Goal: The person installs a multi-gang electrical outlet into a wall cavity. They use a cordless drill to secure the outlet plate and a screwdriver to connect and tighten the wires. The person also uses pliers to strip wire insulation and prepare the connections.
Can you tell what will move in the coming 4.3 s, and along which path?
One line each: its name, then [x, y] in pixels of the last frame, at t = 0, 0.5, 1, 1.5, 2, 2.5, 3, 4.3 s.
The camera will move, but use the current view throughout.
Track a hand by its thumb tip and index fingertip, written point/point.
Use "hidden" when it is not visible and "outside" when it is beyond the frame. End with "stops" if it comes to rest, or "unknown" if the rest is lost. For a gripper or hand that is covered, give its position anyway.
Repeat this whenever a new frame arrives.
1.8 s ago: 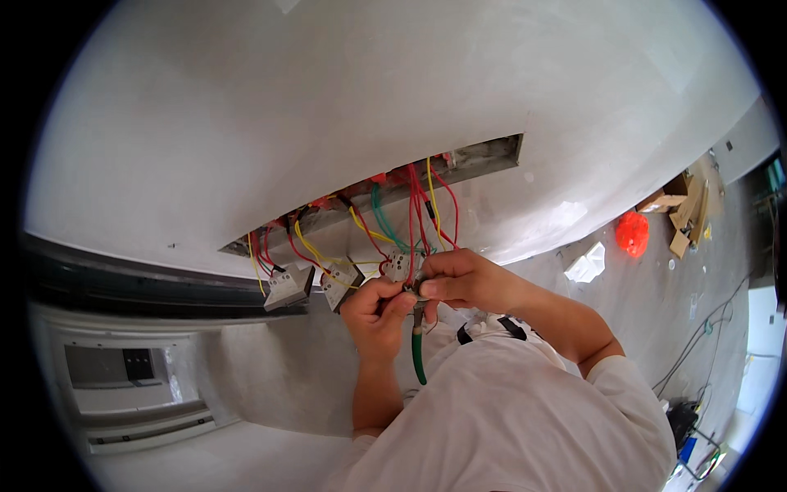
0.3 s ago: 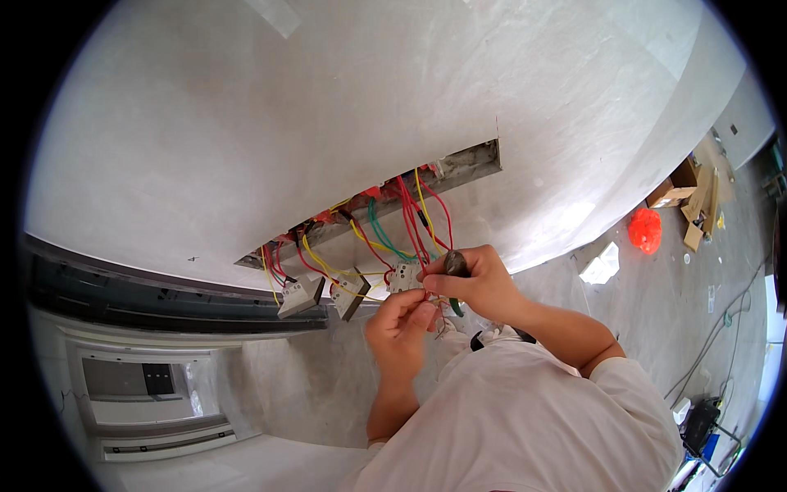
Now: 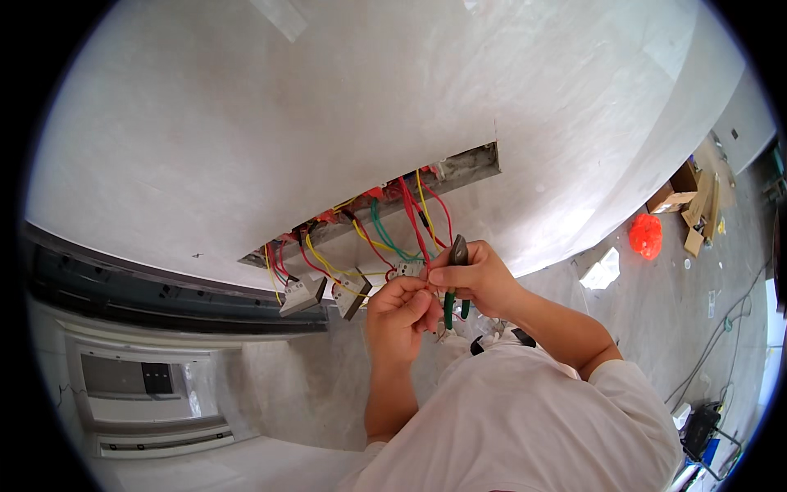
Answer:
green-handled pliers: [457, 271] [456, 267] [457, 272] [462, 259] [484, 272] [476, 280] [483, 274] [486, 266]
short red jumper wire: [435, 322] [442, 318] [447, 333] [452, 333] [447, 317] [437, 313] hidden hidden
left hand: [423, 291]/[426, 287] [421, 290]/[426, 288] [424, 285]/[437, 288] [426, 284]/[440, 285] [434, 299]/[430, 280] [433, 286]/[441, 268] [435, 267]/[442, 249] [448, 266]/[449, 249]
right hand: [435, 277]/[432, 278] [433, 282]/[431, 278] [443, 271]/[442, 273] [438, 268]/[439, 268] [461, 290]/[460, 272] [460, 277]/[447, 262] [453, 272]/[455, 266] [457, 267]/[462, 265]

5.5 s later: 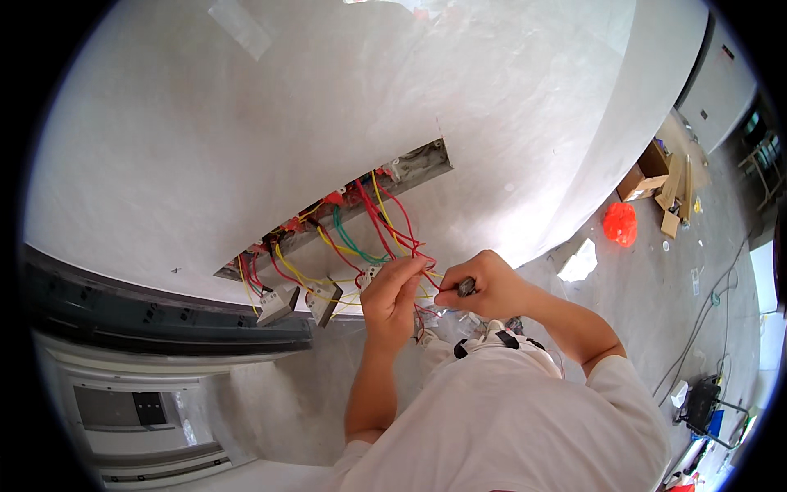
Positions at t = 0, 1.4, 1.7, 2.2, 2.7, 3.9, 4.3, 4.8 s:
green-handled pliers: [466, 288] [518, 293] [442, 257] [435, 250] [492, 238] [456, 256] [464, 259] [462, 248]
bunch of long red wires: [380, 225] [380, 220] [374, 216] [377, 215] [378, 212] [373, 212] stops
short red jumper wire: [430, 279] [444, 247] [440, 255] [433, 269] [444, 249] [440, 245] stops
left hand: [421, 276]/[416, 261] [435, 260]/[431, 255] [416, 270]/[421, 257] [411, 274]/[418, 258] [424, 265]/[426, 259] [431, 256]/[429, 248] stops
right hand: [445, 301]/[449, 298] [497, 311]/[498, 310] [454, 252]/[435, 230] [448, 244]/[425, 238] [474, 246]/[473, 250] [457, 264]/[458, 240] [454, 266]/[462, 254] [460, 262]/[457, 232]

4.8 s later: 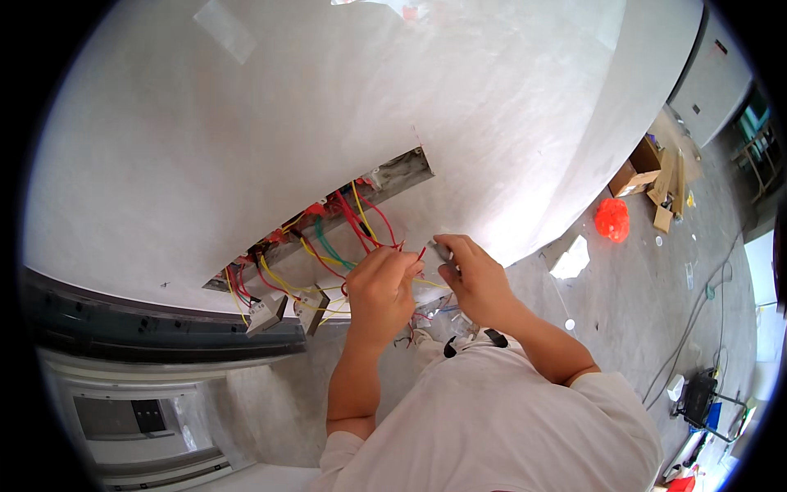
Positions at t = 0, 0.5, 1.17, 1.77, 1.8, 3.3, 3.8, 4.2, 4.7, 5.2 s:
green-handled pliers: [446, 255] [449, 260] [446, 254] [440, 264] [440, 264] [437, 272] [458, 239] [459, 267] [449, 267] [454, 248]
short red jumper wire: [421, 255] [417, 256] [423, 253] [420, 256] [421, 256] [413, 257] [397, 295] [417, 275] [415, 265] [413, 272]
left hand: [418, 265]/[413, 261] [411, 269]/[408, 255] [420, 260]/[418, 253] [410, 269]/[413, 249] [410, 270]/[412, 249] [436, 275]/[405, 280] [427, 283]/[403, 287] [414, 285]/[410, 277] [414, 278]/[413, 266] [404, 282]/[407, 271]
right hand: [445, 268]/[441, 238] [437, 260]/[433, 251] [444, 266]/[442, 234] [453, 276]/[449, 234] [454, 276]/[448, 236] [432, 284]/[437, 265] [440, 252]/[438, 249] [431, 277]/[427, 270] [426, 261]/[427, 259] [426, 273]/[421, 269]

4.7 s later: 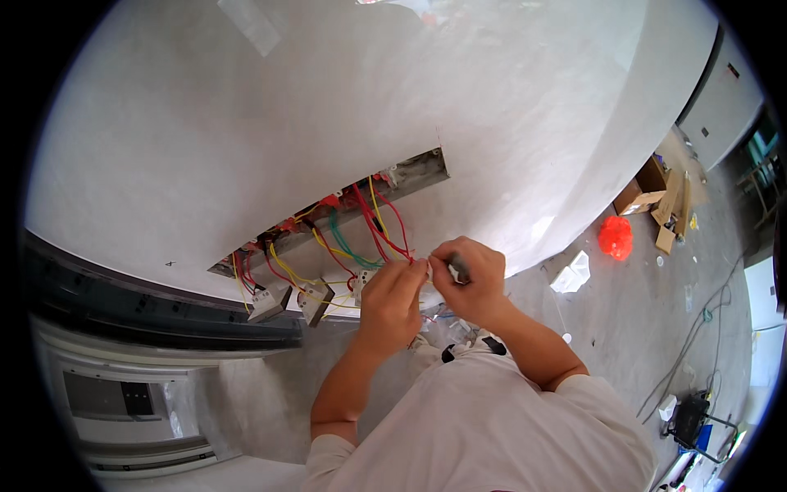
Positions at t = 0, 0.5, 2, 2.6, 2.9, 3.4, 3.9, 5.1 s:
green-handled pliers: [459, 267] [462, 251] [425, 254] [409, 287] [423, 251] [412, 280] [399, 286] [487, 389]
bunch of long red wires: [374, 226] [376, 224] [378, 221] [379, 218] [379, 219] [380, 223] [400, 218] [346, 245]
left hand: [423, 276]/[423, 263] [413, 279]/[418, 267] [394, 271]/[392, 264] [395, 267]/[382, 249] [389, 265]/[387, 254] [396, 275]/[392, 264] [389, 275]/[387, 261] [462, 388]/[462, 381]
right hand: [436, 260]/[437, 257] [436, 271]/[430, 267] [411, 263]/[409, 254] [422, 272]/[406, 256] [407, 262]/[404, 263] [410, 276]/[409, 264] [400, 277]/[400, 268] [477, 396]/[493, 386]

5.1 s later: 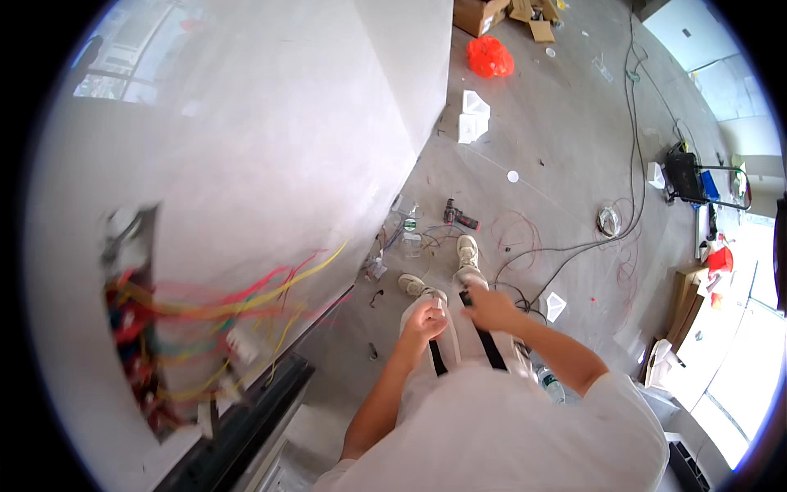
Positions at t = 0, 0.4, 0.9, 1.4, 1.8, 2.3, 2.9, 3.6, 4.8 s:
green-handled pliers: [466, 299] [426, 266] [417, 244] [412, 226] stops
square grey and white outlet module: hidden hidden hidden [417, 230] [433, 234] [437, 238] [409, 245] stops
clear plastic wrapper: hidden hidden hidden [418, 231] [435, 232] [439, 236] [414, 242] [414, 235] [411, 230]
left hand: [441, 320]/[437, 309] [423, 265]/[424, 267] [418, 252]/[415, 251] [406, 225]/[406, 222] [428, 237]/[427, 235] [435, 234]/[435, 233] [394, 235]/[395, 238] [405, 230]/[408, 235] [399, 232]/[402, 236]
right hand: [464, 310]/[472, 286] [471, 247]/[476, 242] [416, 214]/[422, 207] [428, 232]/[429, 227] [438, 236]/[438, 226] [442, 236]/[441, 233] [462, 237]/[456, 232] [422, 235]/[420, 236] [419, 228]/[419, 228]

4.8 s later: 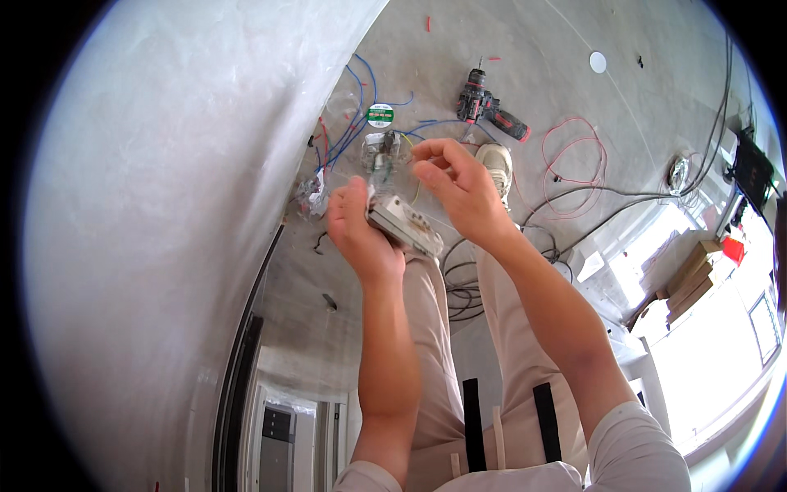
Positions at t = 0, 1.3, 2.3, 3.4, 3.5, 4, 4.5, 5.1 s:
square grey and white outlet module: [403, 225] [402, 215] [402, 197] hidden hidden hidden hidden hidden
left hand: [353, 185]/[364, 197] [385, 194]/[369, 185] [369, 189]/[386, 172] unknown
right hand: [417, 175]/[416, 166] [422, 193]/[413, 184] [441, 179]/[441, 145] unknown

